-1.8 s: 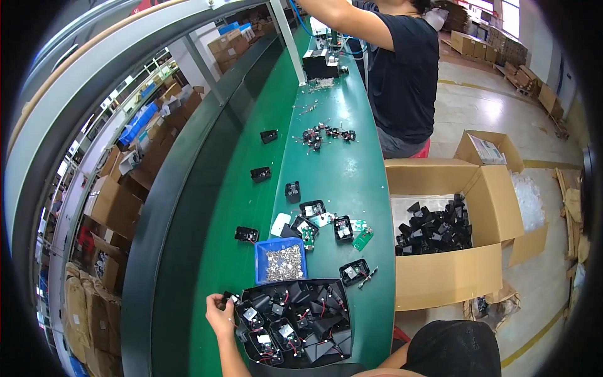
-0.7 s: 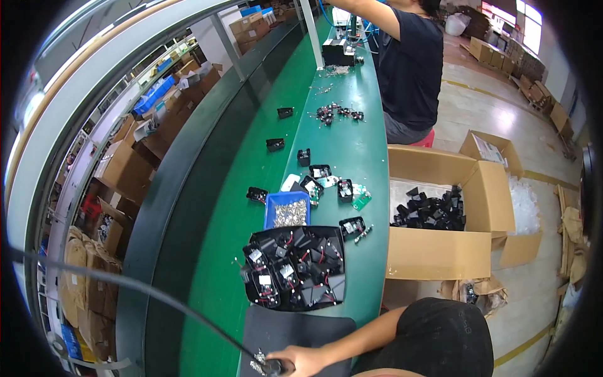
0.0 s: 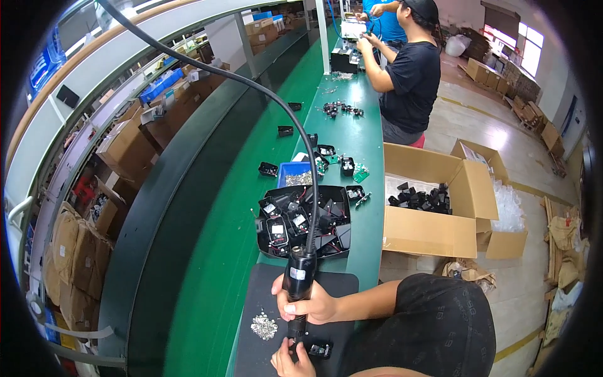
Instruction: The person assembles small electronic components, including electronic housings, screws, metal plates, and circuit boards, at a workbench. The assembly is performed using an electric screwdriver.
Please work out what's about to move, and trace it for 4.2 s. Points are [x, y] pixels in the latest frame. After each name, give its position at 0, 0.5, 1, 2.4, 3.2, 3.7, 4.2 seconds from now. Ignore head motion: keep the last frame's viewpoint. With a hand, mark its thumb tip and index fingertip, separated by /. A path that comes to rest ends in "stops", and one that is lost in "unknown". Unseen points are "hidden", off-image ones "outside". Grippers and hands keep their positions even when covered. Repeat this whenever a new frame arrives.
left hand: [299, 344]/[285, 340] [300, 345]/[295, 343] [303, 346]/[300, 343] [303, 347]/[301, 348] [301, 347]/[297, 347] stops
right hand: [287, 311]/[274, 291] [289, 308]/[277, 291] [291, 304]/[277, 290] [295, 312]/[280, 293] [295, 310]/[281, 291] [298, 307]/[285, 288] [300, 307]/[287, 289]

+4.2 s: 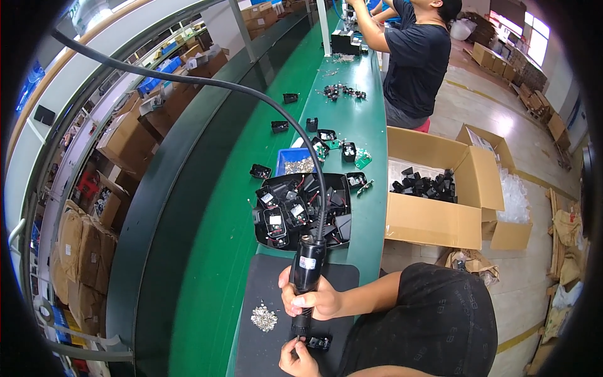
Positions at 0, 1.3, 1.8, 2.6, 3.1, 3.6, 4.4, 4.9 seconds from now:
black electric screwdriver: [306, 283] [306, 288] [307, 304] [303, 307] [326, 294] [307, 311] [304, 314] [307, 319]
left hand: [295, 342]/[294, 340] [304, 340]/[301, 340] [307, 340]/[305, 340] [324, 350]/[288, 336] [341, 349]/[302, 339] [332, 340]/[299, 328] stops
right hand: [295, 304]/[282, 285] [297, 310]/[282, 291] [302, 338]/[273, 317] [298, 338]/[280, 319] [310, 329]/[299, 306] [306, 321]/[298, 295] [304, 330]/[292, 311] [312, 341]/[300, 329]

